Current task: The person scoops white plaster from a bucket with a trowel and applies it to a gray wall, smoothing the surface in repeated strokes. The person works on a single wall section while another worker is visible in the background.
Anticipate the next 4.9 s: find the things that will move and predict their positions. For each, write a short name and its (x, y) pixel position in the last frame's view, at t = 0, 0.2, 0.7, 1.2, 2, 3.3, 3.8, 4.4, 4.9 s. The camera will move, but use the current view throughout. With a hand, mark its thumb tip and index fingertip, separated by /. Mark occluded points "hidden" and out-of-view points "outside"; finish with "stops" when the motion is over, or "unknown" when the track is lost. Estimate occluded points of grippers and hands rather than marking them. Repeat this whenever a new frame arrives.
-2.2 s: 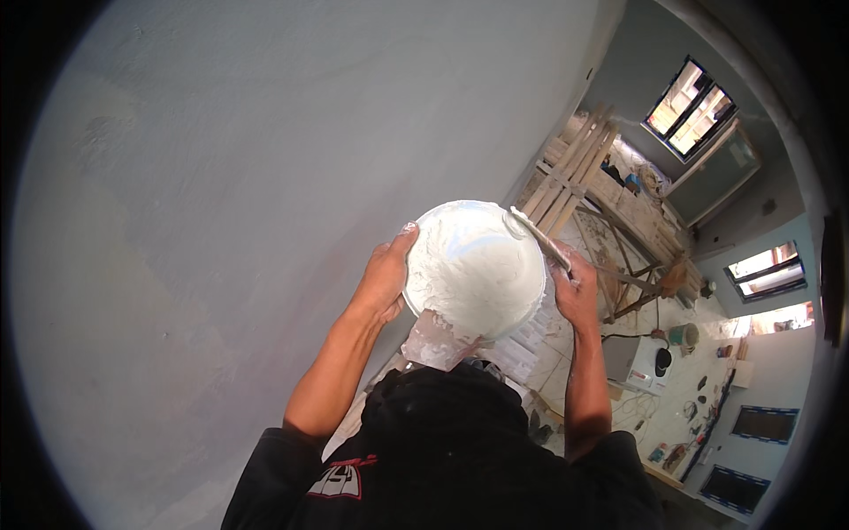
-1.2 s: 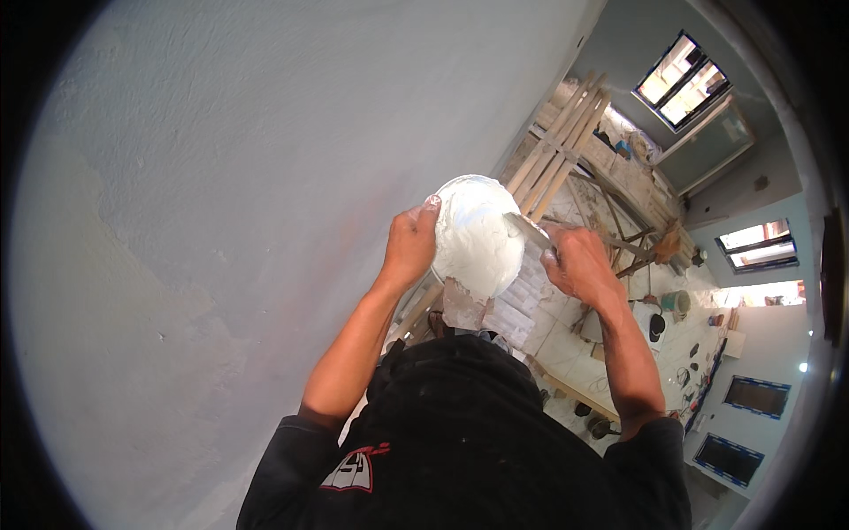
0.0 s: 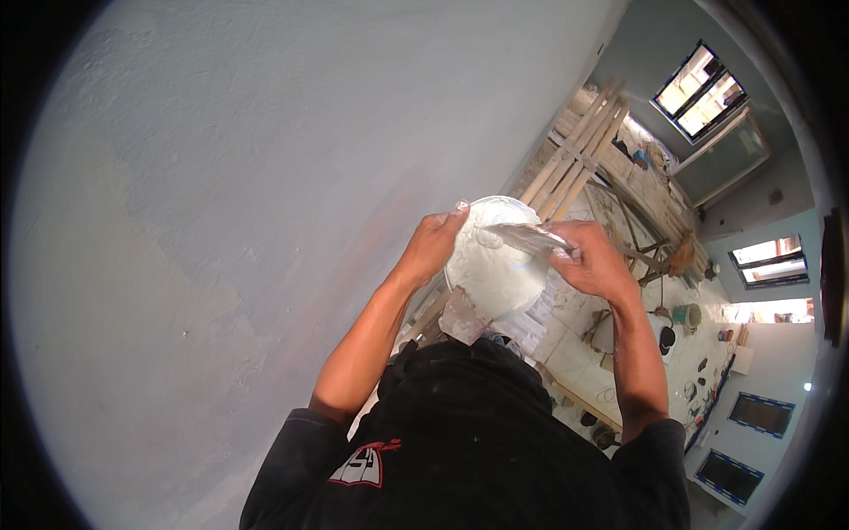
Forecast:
white plaster bucket: (496, 260) (501, 262) (498, 265) (490, 246) (490, 240) (485, 238) (495, 242) (501, 233) (493, 235)
orange plaster-stained trowel: (528, 238) (527, 226) (527, 251) (554, 270) (535, 276) hidden hidden hidden hidden
left hand: (463, 205)/(475, 230) (472, 204)/(481, 226) (471, 205)/(482, 231) (449, 200)/(456, 230) (451, 217)/(454, 242) (432, 215)/(446, 222) (446, 216)/(458, 225) (459, 217)/(461, 211) (451, 212)/(461, 223)
right hand: (560, 254)/(545, 230) (560, 245)/(538, 222) (554, 262)/(535, 241) (574, 279)/(565, 271) (551, 276)/(538, 258) unknown

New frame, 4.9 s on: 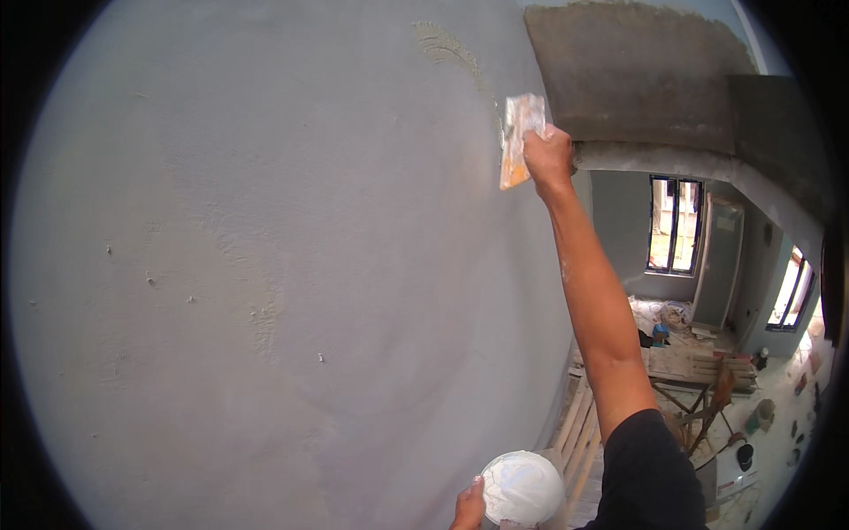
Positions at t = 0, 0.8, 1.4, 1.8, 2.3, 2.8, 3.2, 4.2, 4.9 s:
white plaster bucket: (521, 489) (519, 489) (520, 490) (521, 490) (521, 487) (520, 481) (527, 479) (533, 473) (542, 481)
orange plaster-stained trowel: (520, 136) (492, 44) (492, 154) (503, 100) (486, 14) (486, 86) (504, 58) (512, 74) (502, 21)
left hand: (476, 479)/(488, 486) (476, 482)/(484, 486) (478, 499)/(478, 482) (477, 493)/(479, 480) (477, 490)/(478, 479) (479, 497)/(477, 480) (485, 492)/(487, 478) (495, 473)/(501, 481) (500, 475)/(508, 476)
right hand: (523, 133)/(521, 131) (494, 54)/(496, 47) (502, 162)/(500, 151) (506, 85)/(509, 87) (485, 17)/(489, 15) (494, 93)/(494, 80) (505, 44)/(511, 46) (520, 68)/(520, 66) (503, 22)/(504, 23)

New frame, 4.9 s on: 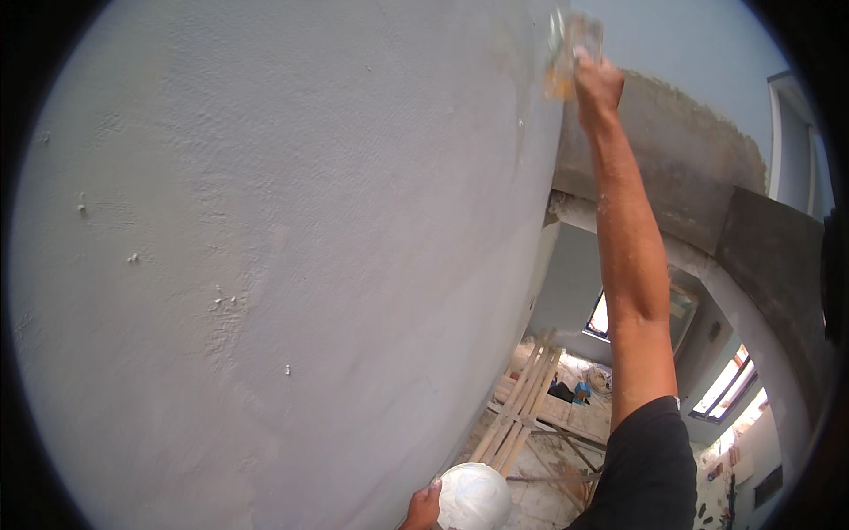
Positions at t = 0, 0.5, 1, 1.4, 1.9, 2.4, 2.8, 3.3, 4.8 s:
white plaster bucket: (472, 498) (464, 498) (459, 493) (454, 494) (455, 497) (449, 500) (461, 504) (444, 518) (432, 524)
orange plaster-stained trowel: (570, 53) (536, 21) (515, 19) (540, 83) outside (526, 59) outside (613, 130) (545, 158)
left hand: (432, 485)/(438, 487) (422, 487)/(428, 492) (413, 484)/(418, 487) (410, 486)/(416, 489) (409, 488)/(417, 491) (403, 487)/(413, 493) (419, 488)/(426, 494) (399, 502)/(413, 507) (388, 508)/(399, 514)
right hand: (572, 55)/(570, 55) (546, 6)/(544, 11) (512, 48)/(518, 27) (545, 75)/(546, 79) outside (523, 79)/(524, 74) outside (610, 160)/(602, 160) (529, 181)/(546, 161)

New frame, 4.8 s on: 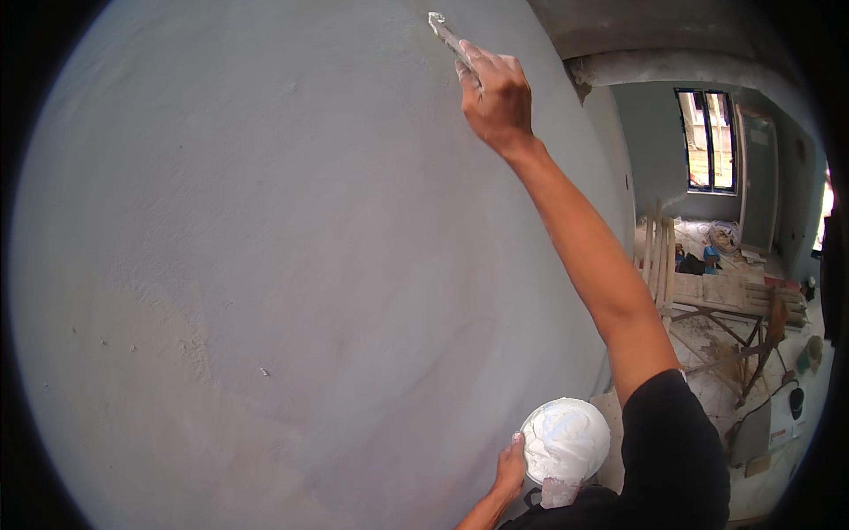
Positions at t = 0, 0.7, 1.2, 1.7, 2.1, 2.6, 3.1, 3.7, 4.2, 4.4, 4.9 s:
orange plaster-stained trowel: (454, 45) (456, 57) (362, 67) (470, 105) (461, 40) (358, 52) (485, 140) (547, 150) (432, 52) (329, 83) (434, 104)
left hand: (518, 436)/(533, 440) (518, 434)/(534, 437) (522, 430)/(540, 432) (521, 433)/(538, 436) (529, 431)/(548, 433) (527, 429)/(547, 429) (521, 432)/(540, 433) (518, 433)/(536, 436) (535, 425)/(551, 427) (507, 433)/(528, 431) (519, 431)/(539, 436)
right hand: (457, 72)/(457, 47) (464, 41)/(469, 49) (391, 90)/(379, 65) (488, 118)/(487, 104) (465, 21)/(468, 21) (362, 24)/(370, 26) (499, 164)/(500, 142) (549, 147)/(550, 152) (463, 31)/(469, 34) (369, 108)/(373, 105) (457, 145)/(446, 113)

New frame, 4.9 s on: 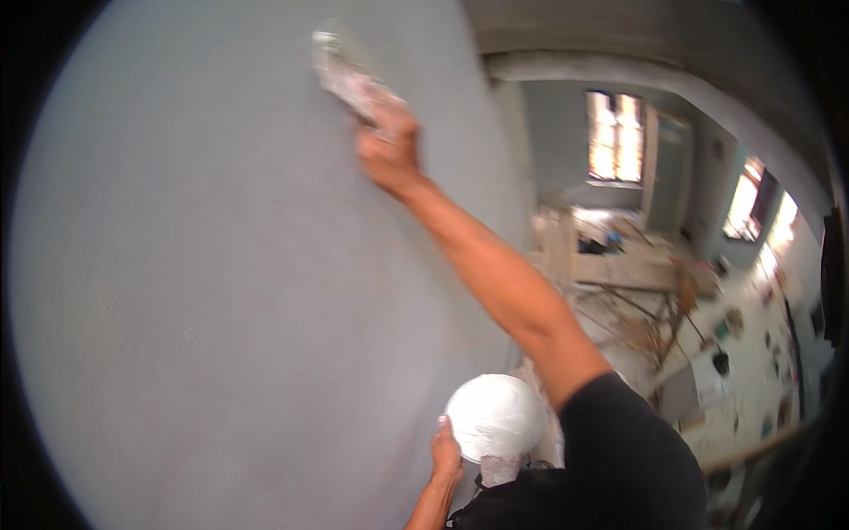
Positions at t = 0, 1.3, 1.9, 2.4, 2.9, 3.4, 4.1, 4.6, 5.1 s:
orange plaster-stained trowel: (348, 79) outside outside (407, 14) (451, 90) (393, 91) (433, 121) (459, 159) (562, 315)
right hand: (366, 123)/(359, 89) outside outside outside (460, 70)/(456, 75) (417, 127)/(418, 102) (436, 116)/(437, 132) (466, 163)/(460, 167) (579, 315)/(570, 303)

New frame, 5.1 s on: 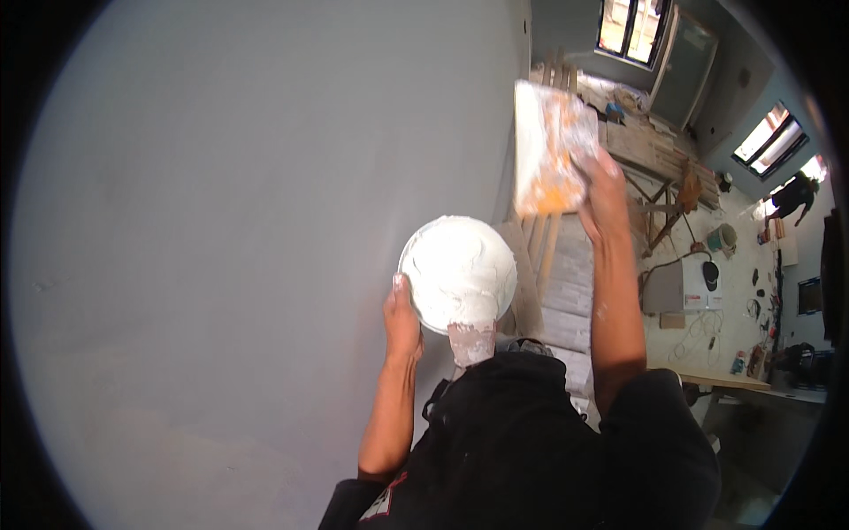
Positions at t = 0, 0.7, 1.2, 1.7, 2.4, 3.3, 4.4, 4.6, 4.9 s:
white plaster bucket: (458, 274) (476, 283) (482, 280) (489, 281) (480, 286) (477, 282) (482, 290) (479, 289) (474, 289)
orange plaster-stained trowel: (554, 148) (593, 235) (563, 222) (541, 239) (563, 229) (554, 301) (498, 259) (499, 272) (518, 278)
left hand: (400, 276)/(419, 271) (416, 261)/(438, 265) (413, 258)/(438, 266) (419, 257)/(445, 266) (431, 250)/(449, 268) (428, 259)/(445, 275) stops
right hand: (577, 153)/(566, 136) (595, 258)/(591, 247) (572, 254)/(565, 241) (564, 267)/(552, 245) (608, 248)/(585, 226) (567, 299)/(563, 288) (525, 263)/(513, 253) (520, 269)/(508, 260) (537, 267)/(522, 256)

